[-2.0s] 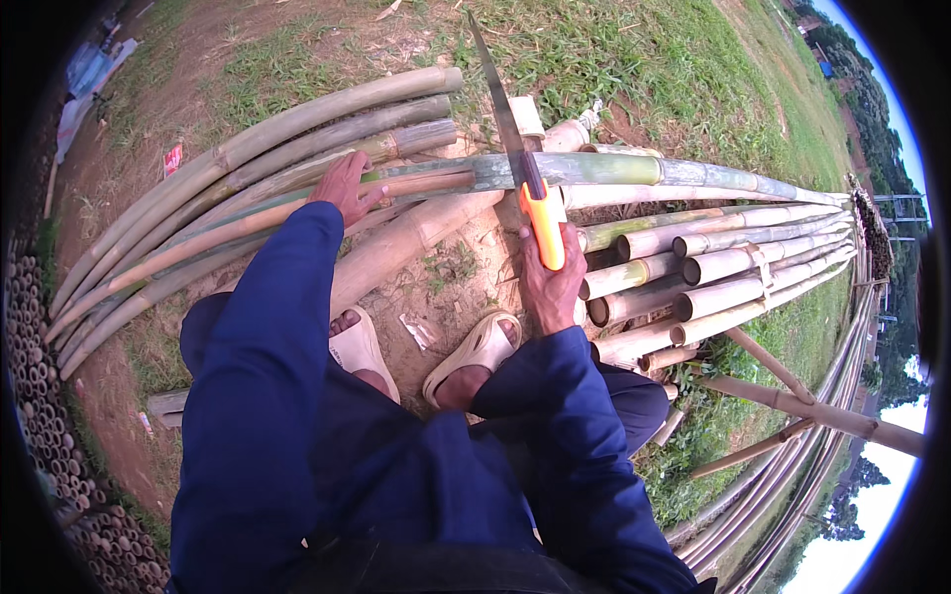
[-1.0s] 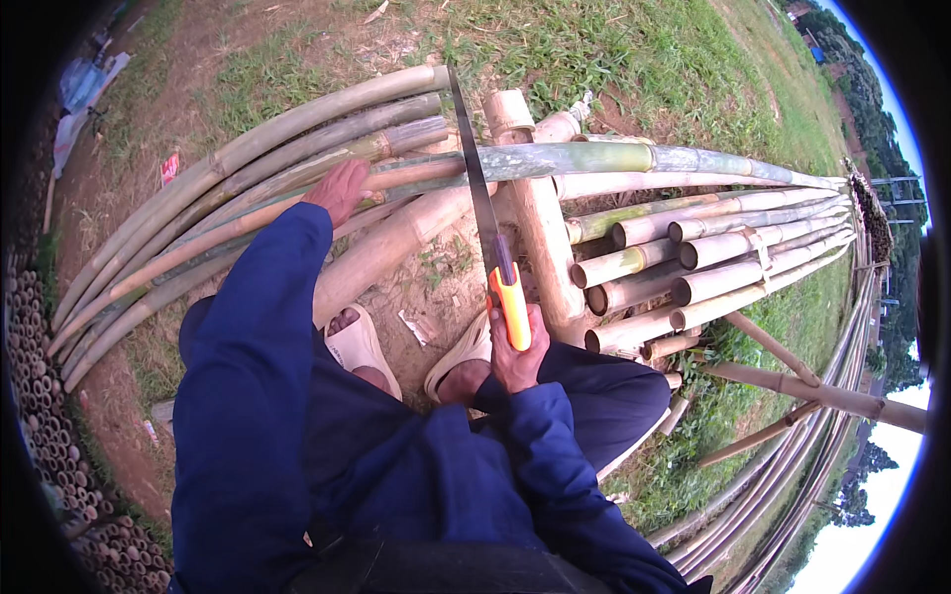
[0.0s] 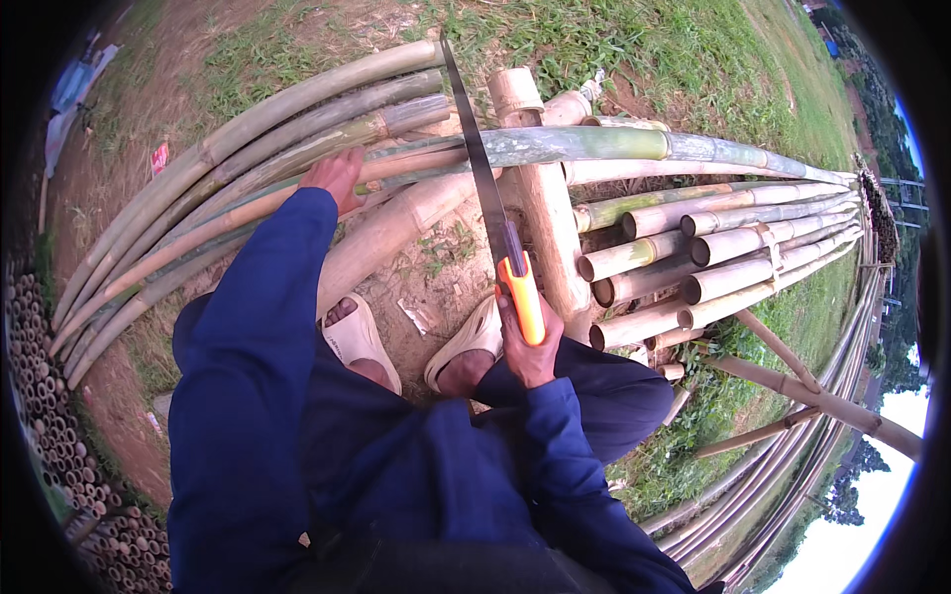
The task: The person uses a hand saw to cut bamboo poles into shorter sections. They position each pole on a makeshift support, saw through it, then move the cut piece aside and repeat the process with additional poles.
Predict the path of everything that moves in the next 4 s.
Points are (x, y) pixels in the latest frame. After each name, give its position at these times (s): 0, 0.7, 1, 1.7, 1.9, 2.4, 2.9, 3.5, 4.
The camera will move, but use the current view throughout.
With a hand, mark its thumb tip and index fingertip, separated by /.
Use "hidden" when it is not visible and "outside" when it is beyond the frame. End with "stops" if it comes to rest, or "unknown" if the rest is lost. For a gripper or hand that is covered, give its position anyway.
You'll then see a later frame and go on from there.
hand saw with orange handle: (502, 235) (504, 292) (486, 199) (508, 307) (485, 194) (489, 195) (497, 241) (509, 312) (511, 300)
thin tan bamboo stick: (245, 212) (245, 215) (247, 212) (248, 216) (244, 212) (331, 257) stops
left hand: (360, 198)/(356, 153) (359, 201)/(356, 148) (360, 199)/(357, 146) (359, 200)/(358, 147) (365, 199)/(361, 143) (342, 197)/(327, 143) (347, 200)/(334, 158) stops
right hand: (499, 308)/(505, 295) (498, 358)/(506, 340) (487, 278)/(493, 278) (505, 370)/(510, 355) (488, 267)/(493, 263) (484, 263)/(493, 254) (494, 317)/(501, 304) (504, 376)/(511, 354) (504, 360)/(511, 342)

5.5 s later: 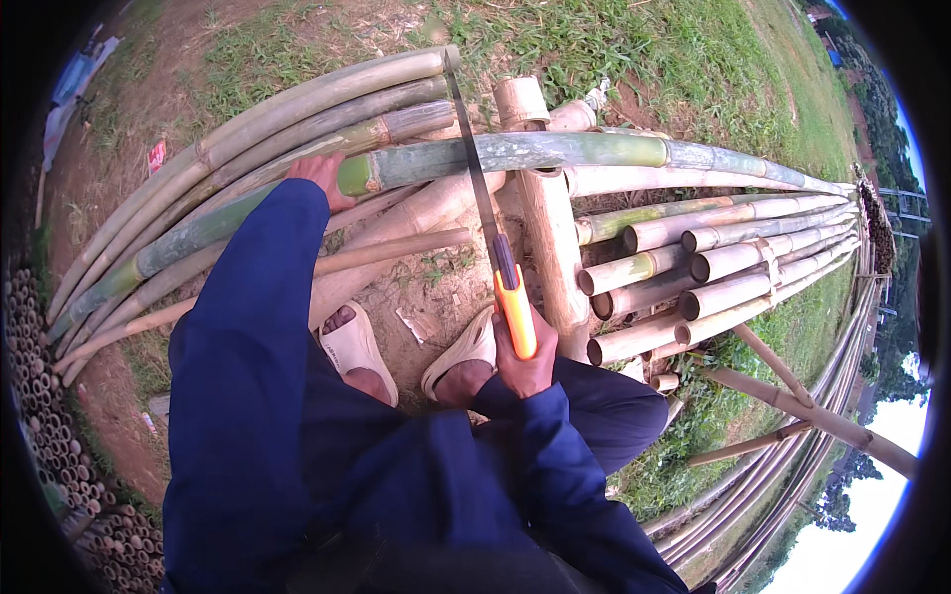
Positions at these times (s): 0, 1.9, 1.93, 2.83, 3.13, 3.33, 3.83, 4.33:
hand saw with orange handle: (498, 245) (526, 349) (522, 339) (524, 335) (520, 321) (516, 298) (503, 254) (515, 280)
long green bamboo pole: (502, 151) (506, 188) (506, 191) (510, 181) (504, 179) (511, 183) (512, 176) (529, 181)
left hand: (344, 201)/(337, 157) (341, 245)/(340, 198) (342, 245)/(342, 198) (344, 237)/(344, 187) (339, 243)/(338, 198) (347, 248)/(347, 199) (350, 234)/(350, 188) (360, 236)/(366, 187)
right hand: (495, 328)/(502, 314) (520, 408)/(527, 387) (524, 416)/(532, 394) (529, 415)/(535, 400) (524, 406)/(530, 390) (523, 390)/(529, 379) (503, 324)/(507, 317) (528, 346)/(530, 354)

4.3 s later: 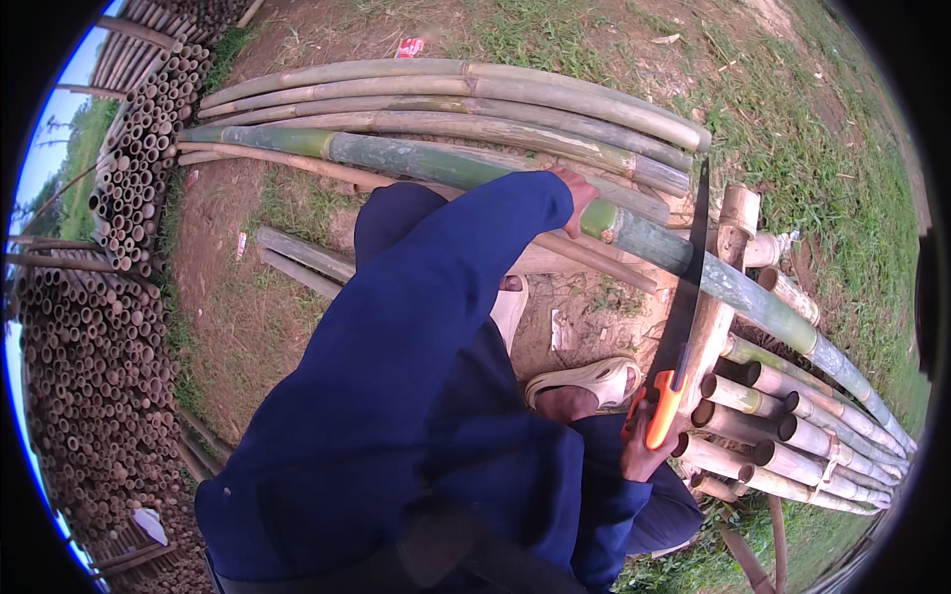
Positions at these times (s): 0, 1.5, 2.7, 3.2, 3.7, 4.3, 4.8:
hand saw with orange handle: (673, 345) (654, 394) (721, 250) (704, 229) (710, 207) (722, 177) (724, 176)
long green bamboo pole: (716, 276) (698, 268) (737, 197) (724, 190) (726, 187) stops
left hand: (567, 232)/(591, 198) (557, 223)/(576, 186) (584, 140)/(602, 104) (587, 137)/(607, 105) stops
right hand: (650, 403)/(646, 410) (618, 460)/(627, 454) (694, 311)/(698, 310) (676, 278)/(681, 281) (680, 259)/(684, 264) (689, 228)/(693, 238) (696, 227)/(698, 238)

